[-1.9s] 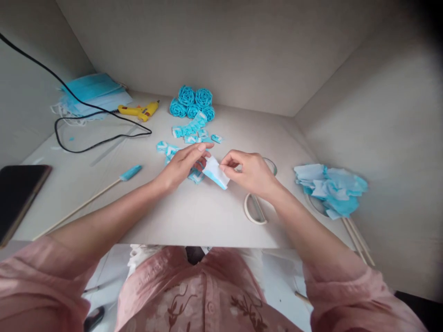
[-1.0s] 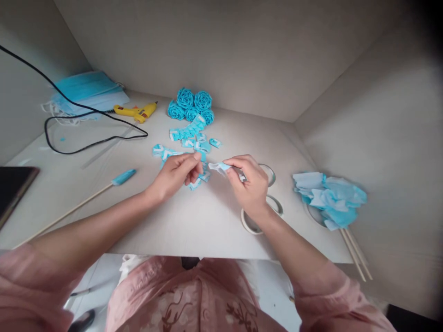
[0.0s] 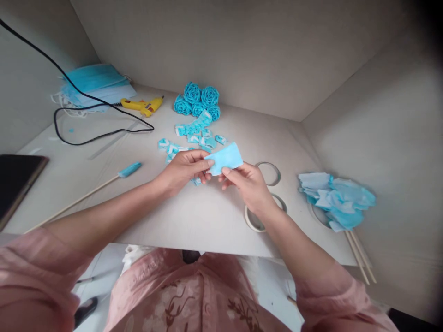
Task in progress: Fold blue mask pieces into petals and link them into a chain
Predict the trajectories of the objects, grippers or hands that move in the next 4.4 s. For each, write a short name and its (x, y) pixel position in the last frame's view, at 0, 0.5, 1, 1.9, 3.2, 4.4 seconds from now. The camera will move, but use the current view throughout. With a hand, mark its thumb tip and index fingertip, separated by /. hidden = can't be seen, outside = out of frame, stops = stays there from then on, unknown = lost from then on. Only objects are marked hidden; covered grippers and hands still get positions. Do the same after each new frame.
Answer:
blue and white mask piece: (224, 159) (234, 154) (231, 155) (230, 155) (229, 154) (221, 161)
left hand: (220, 162)/(212, 167) (219, 162)/(212, 163) (217, 170)/(213, 173) (214, 170)/(213, 171) (209, 170)/(210, 174) (211, 173)/(206, 177)
right hand: (221, 170)/(221, 173) (229, 161)/(228, 161) (223, 166)/(224, 164) (224, 168)/(223, 166) (219, 170)/(221, 170) (220, 173)/(214, 168)

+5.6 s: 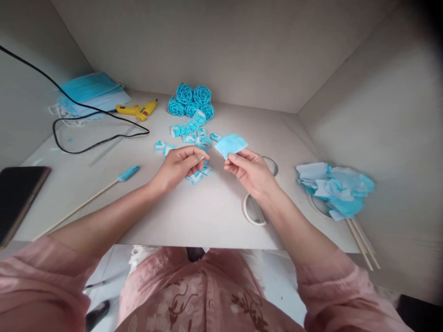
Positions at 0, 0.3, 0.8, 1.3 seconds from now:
blue and white mask piece: (230, 145) (232, 145) (242, 139) (243, 139)
left hand: (205, 157)/(208, 161) (191, 146)/(188, 144) (207, 165)/(205, 168) (206, 161)/(206, 166)
right hand: (228, 155)/(229, 155) (230, 154)/(231, 154) (237, 148)/(240, 148) (238, 147)/(240, 147)

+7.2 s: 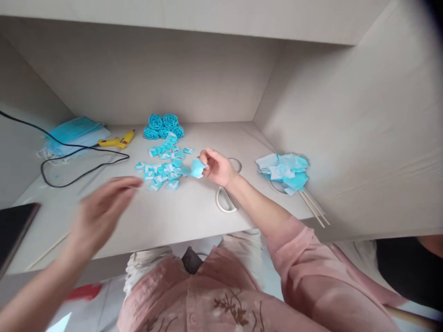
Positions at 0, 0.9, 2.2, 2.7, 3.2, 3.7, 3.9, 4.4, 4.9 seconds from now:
blue and white mask piece: (197, 168) (191, 161) (190, 163) (180, 159) (183, 160) (185, 159) (183, 161) (186, 162) (187, 163)
left hand: (137, 186)/(142, 181) (194, 161)/(187, 162) (187, 163)/(191, 164) (183, 162)/(185, 165) (184, 163)/(188, 167) (186, 162)/(188, 164) (184, 164)/(183, 164) (185, 165)/(184, 161) (182, 165)/(184, 157)
right hand: (207, 143)/(206, 163) (192, 159)/(195, 159) (192, 161)/(197, 164) (200, 158)/(193, 150) (193, 165)/(192, 166) (193, 163)/(195, 166) (192, 165)/(193, 166) (191, 168)/(191, 167) (192, 168)/(194, 170)

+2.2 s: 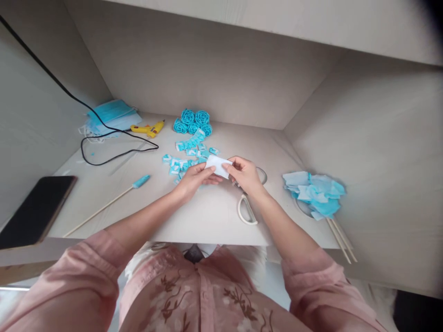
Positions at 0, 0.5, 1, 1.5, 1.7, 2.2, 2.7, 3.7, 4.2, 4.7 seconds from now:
blue and white mask piece: (219, 166) (210, 160) (212, 162) (214, 161) (212, 162) (214, 164) (215, 165) (225, 156) (221, 159) (225, 155)
left hand: (219, 167)/(219, 167) (214, 165)/(213, 167) (215, 166)/(216, 169) (218, 165)/(216, 167) (214, 167)/(211, 166) (214, 168)/(212, 163) (211, 167)/(212, 158) (209, 164)/(212, 156) (205, 164)/(211, 158) (207, 157)/(213, 157)
right hand: (222, 165)/(224, 168) (230, 164)/(224, 154) (221, 169)/(219, 169) (222, 167)/(222, 170) (221, 169)/(221, 170) (219, 171)/(217, 169) (219, 172)/(221, 174) (227, 164)/(226, 162) (223, 167)/(221, 156) (226, 163)/(225, 154)

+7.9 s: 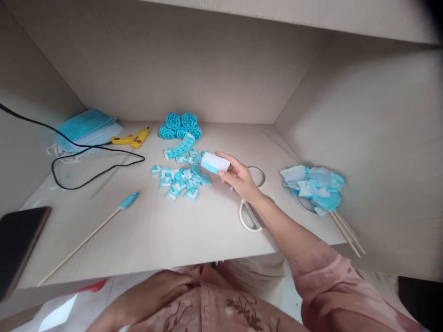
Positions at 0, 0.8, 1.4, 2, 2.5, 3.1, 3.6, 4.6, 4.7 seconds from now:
blue and white mask piece: (215, 163) (203, 158) (206, 168) (206, 166) (209, 167) (211, 168) stops
left hand: (190, 295)/(205, 290) (207, 160)/(201, 166) (210, 170)/(203, 179) (208, 172)/(203, 183) (210, 174)/(205, 184) (212, 174)/(207, 181) (210, 172)/(206, 183) stops
right hand: (218, 171)/(215, 154) (217, 162)/(213, 145) (215, 177)/(211, 181) (212, 176)/(211, 177) (214, 173)/(214, 157) (211, 176)/(209, 158) (211, 178)/(206, 163) (225, 164)/(215, 155) (226, 164)/(216, 156)

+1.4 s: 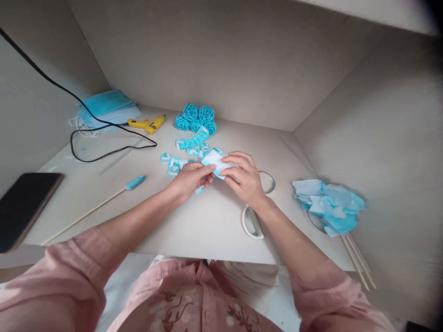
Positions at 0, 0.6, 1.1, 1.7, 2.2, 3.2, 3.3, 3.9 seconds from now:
blue and white mask piece: (216, 163) (216, 162) (219, 163) (221, 164) (220, 166) (220, 169) (220, 167) (226, 176)
left hand: (220, 166)/(211, 174) (217, 168)/(210, 178) (219, 170)/(212, 179) (221, 170)/(214, 177) (219, 168)/(213, 179) (217, 169)/(212, 178) (217, 168)/(212, 177) (224, 175)/(215, 185)
right hand: (223, 174)/(219, 177) (221, 173)/(220, 174) (224, 170)/(225, 154) (220, 172)/(220, 154) (219, 175)/(217, 159) (236, 163)/(227, 153) (237, 163)/(228, 154) (233, 163)/(222, 161)

